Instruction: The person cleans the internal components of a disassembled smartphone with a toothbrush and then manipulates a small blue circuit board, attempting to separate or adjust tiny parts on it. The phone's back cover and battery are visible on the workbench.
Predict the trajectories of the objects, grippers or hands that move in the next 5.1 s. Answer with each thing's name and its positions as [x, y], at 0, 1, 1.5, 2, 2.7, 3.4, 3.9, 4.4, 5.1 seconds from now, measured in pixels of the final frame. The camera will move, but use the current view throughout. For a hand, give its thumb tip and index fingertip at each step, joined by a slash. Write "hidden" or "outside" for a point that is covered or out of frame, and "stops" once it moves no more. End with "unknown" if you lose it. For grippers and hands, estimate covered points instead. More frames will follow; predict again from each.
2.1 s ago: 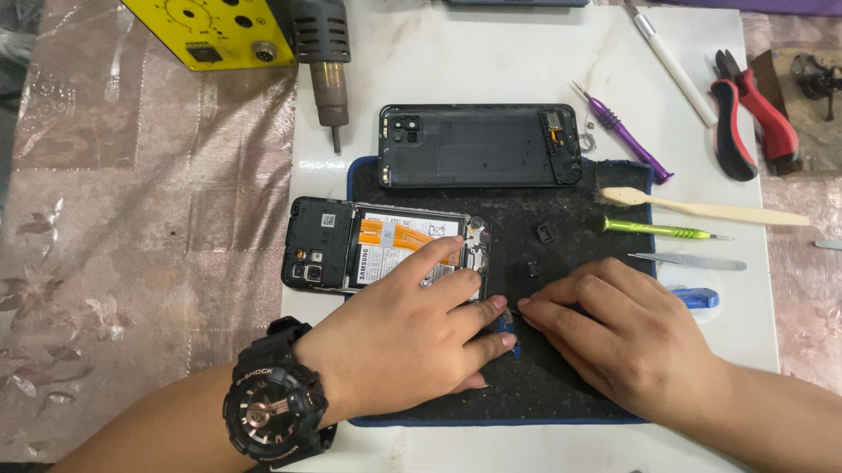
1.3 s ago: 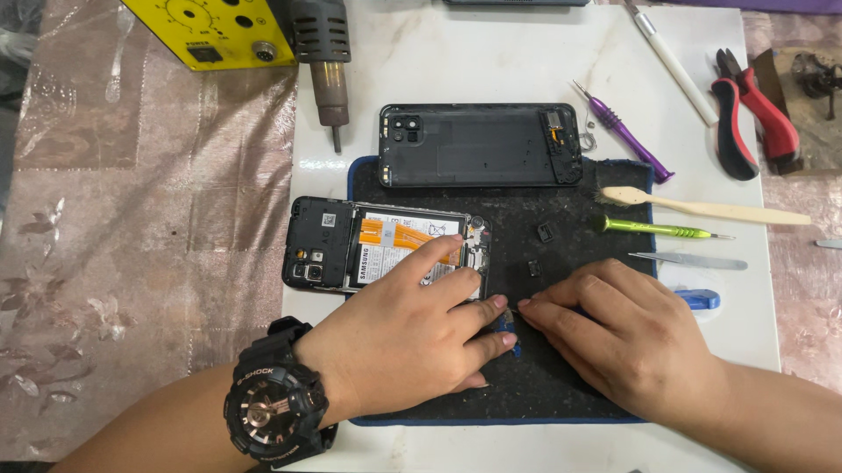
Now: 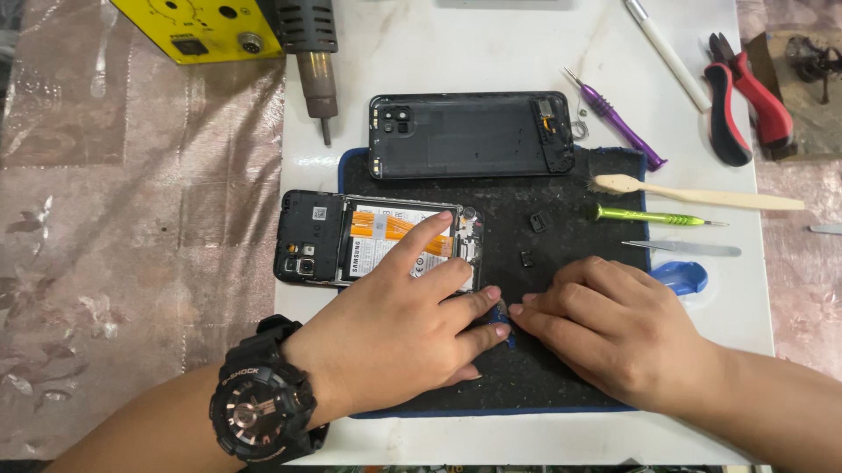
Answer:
blue-handled scraping tool with round end: [679, 277] [678, 281] [713, 279] [696, 282] [700, 278] [698, 275] [690, 279] [685, 274] [685, 271]
right hand: [540, 336]/[523, 310] [532, 330]/[517, 303] [544, 309]/[523, 278] [526, 303]/[535, 282] [530, 304]/[539, 286] [525, 305]/[539, 293] [516, 305]/[528, 293] stops

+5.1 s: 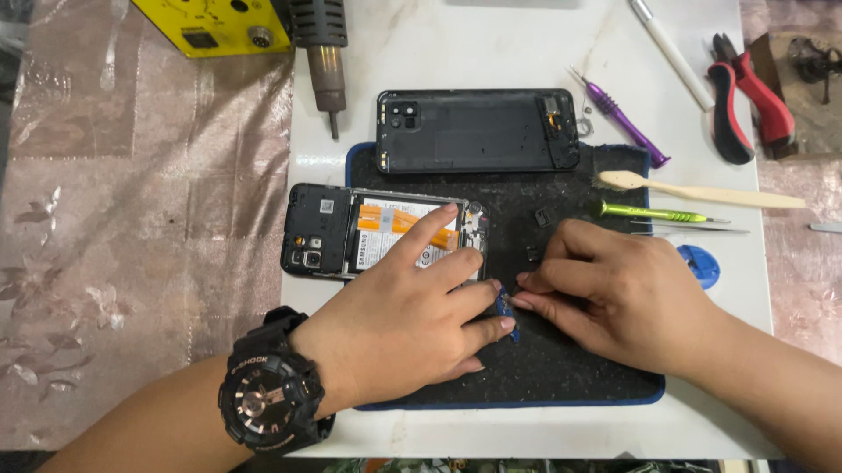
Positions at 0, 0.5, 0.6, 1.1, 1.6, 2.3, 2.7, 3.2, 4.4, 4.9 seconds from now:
small blue circuit board: [504, 307] [506, 311] [506, 308] [507, 310] [508, 308] [529, 352] [517, 313] [513, 305] [521, 301] [516, 290]
blue-handled scraping tool with round end: [699, 265] [701, 275] [701, 267] [705, 276] [708, 271] [621, 273] [626, 266] [724, 278] stops
left hand: [474, 374]/[505, 326] [475, 376]/[506, 329] [475, 375]/[503, 327] [476, 377]/[506, 329] [478, 374]/[506, 329] [535, 389]/[498, 318] [511, 329]/[501, 305] [504, 336]/[496, 303] [510, 334]/[512, 303] [514, 324]/[513, 291]
right hand: [527, 306]/[537, 291] [529, 303]/[536, 288] [530, 310]/[537, 292] [530, 299]/[539, 282] [530, 303]/[538, 286] [568, 281]/[576, 258] [572, 278]/[582, 257] [551, 304]/[553, 286] [557, 304]/[560, 291] [549, 302]/[557, 289]

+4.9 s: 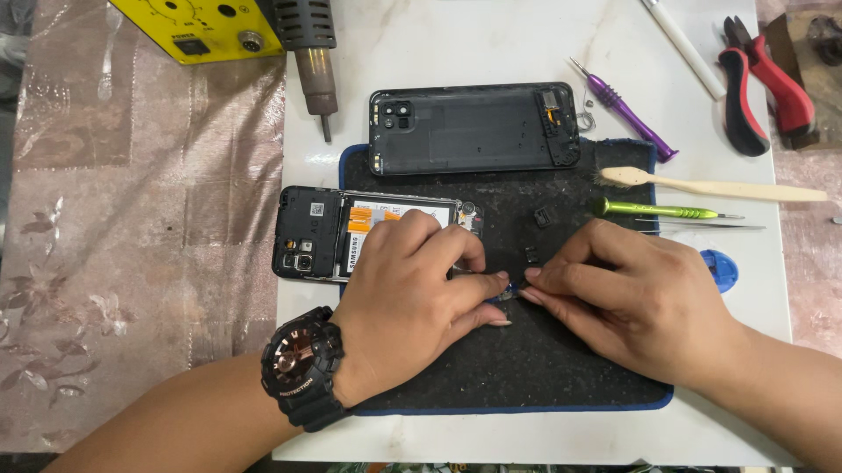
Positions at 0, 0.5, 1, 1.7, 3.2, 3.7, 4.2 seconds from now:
blue-handled scraping tool with round end: [718, 269] [719, 263] [716, 254] [717, 250] [700, 266] stops
right hand: [539, 302]/[546, 288] [533, 294]/[551, 288] [531, 292]/[553, 284] [533, 298]/[554, 289] [550, 311]/[539, 292] [559, 321]/[531, 298] [563, 321]/[531, 298]

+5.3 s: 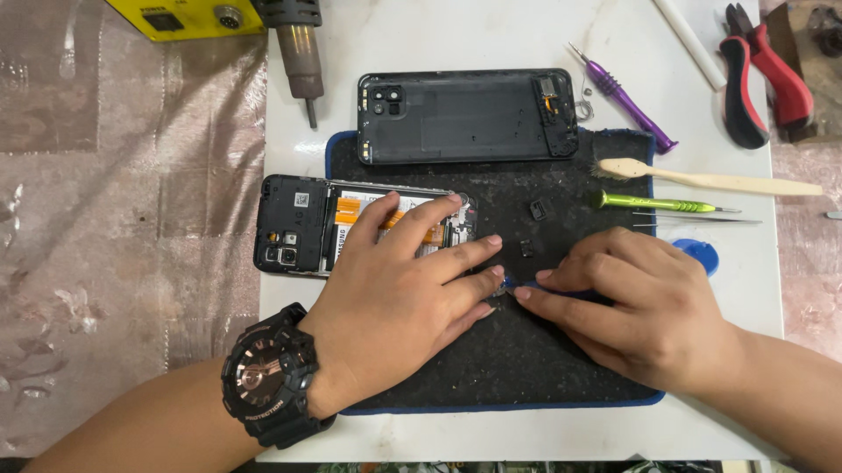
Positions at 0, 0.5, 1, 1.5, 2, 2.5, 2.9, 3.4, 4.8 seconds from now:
small blue circuit board: [504, 285] [503, 286] [501, 287] [498, 284] [488, 323] [495, 317] [493, 315] stops
blue-handled scraping tool with round end: [696, 256] [695, 251] [687, 252] [696, 246] [640, 263] [753, 261] [699, 254] [699, 258] [714, 265]
left hand: [483, 314]/[491, 280] [483, 314]/[491, 278] [480, 318]/[491, 279] [486, 318]/[491, 274] [503, 392]/[489, 271] [496, 357]/[477, 294] [495, 354]/[471, 295] [495, 347]/[470, 297] [499, 347]/[479, 291]
right hand: [555, 316]/[526, 293] [556, 318]/[527, 295] [552, 319]/[522, 296] [565, 310]/[534, 285] [590, 279]/[581, 258] [557, 301]/[555, 271] [528, 308]/[534, 283] [521, 294]/[531, 275] [528, 288]/[535, 267]

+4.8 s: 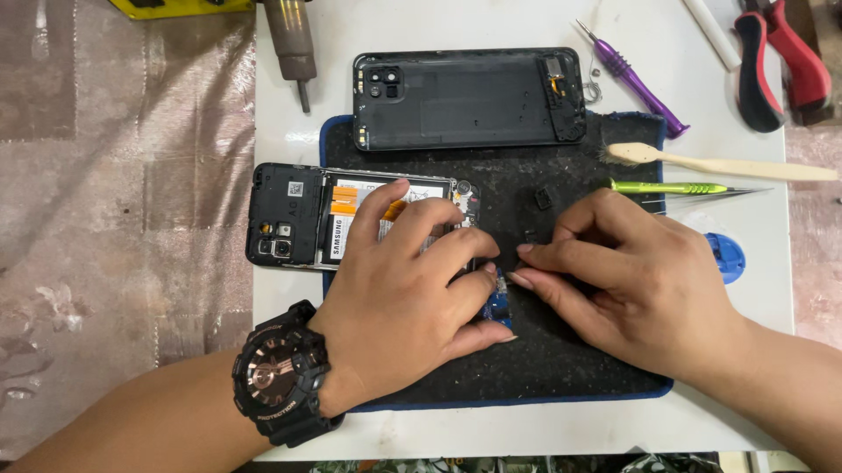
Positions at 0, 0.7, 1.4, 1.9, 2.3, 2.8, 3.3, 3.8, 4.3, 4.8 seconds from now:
small blue circuit board: [497, 302] [498, 301] [501, 303] [501, 300] [501, 301] [501, 290] [503, 287] [499, 278] stops
blue-handled scraping tool with round end: [724, 256] [726, 257] [732, 248] [714, 246] [717, 252] [717, 254] [689, 238] [703, 250] [693, 242] [692, 241]
left hand: [501, 341]/[480, 284] [500, 341]/[478, 284] [502, 343]/[478, 290] [506, 337]/[479, 289] [510, 338]/[486, 279] [507, 309]/[496, 282] [505, 300]/[495, 282] [505, 299]/[495, 271] [505, 295]/[494, 265] [504, 296]/[494, 272]
right hand: [531, 281]/[537, 259] [529, 281]/[534, 259] [528, 281]/[531, 256] [544, 301]/[538, 279] [549, 297]/[532, 270] [548, 296]/[552, 273] [531, 304]/[532, 281] [551, 321]/[521, 279] stops

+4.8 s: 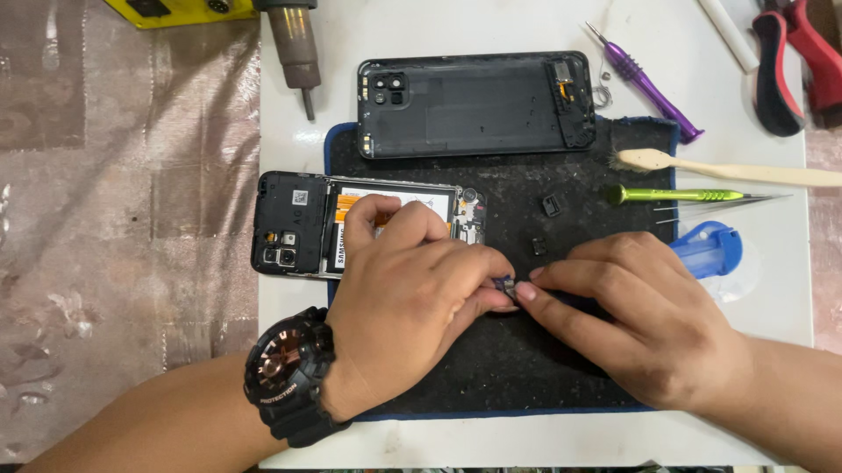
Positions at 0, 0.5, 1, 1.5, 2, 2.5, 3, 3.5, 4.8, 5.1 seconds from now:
small blue circuit board: [505, 286] [502, 299] [506, 298] [504, 305] [510, 291] [507, 329] [511, 308] stops
blue-handled scraping tool with round end: [708, 251] [708, 246] [701, 250] [707, 248] [754, 242] [639, 267] [748, 292] [752, 291] [748, 289] [746, 285]
left hand: [508, 304]/[499, 279] [501, 311]/[491, 296] [505, 310]/[495, 294] [504, 316]/[493, 297] [489, 302]/[487, 315] [510, 385]/[511, 286] [518, 339]/[504, 274] stops
right hand: [557, 331]/[527, 288] [541, 316]/[541, 296] [535, 321]/[531, 294] [544, 334]/[532, 300] [567, 296]/[566, 277] [572, 287]/[557, 259] [553, 310]/[568, 295] [551, 315]/[562, 297] [544, 312]/[559, 305] [541, 317]/[559, 308]

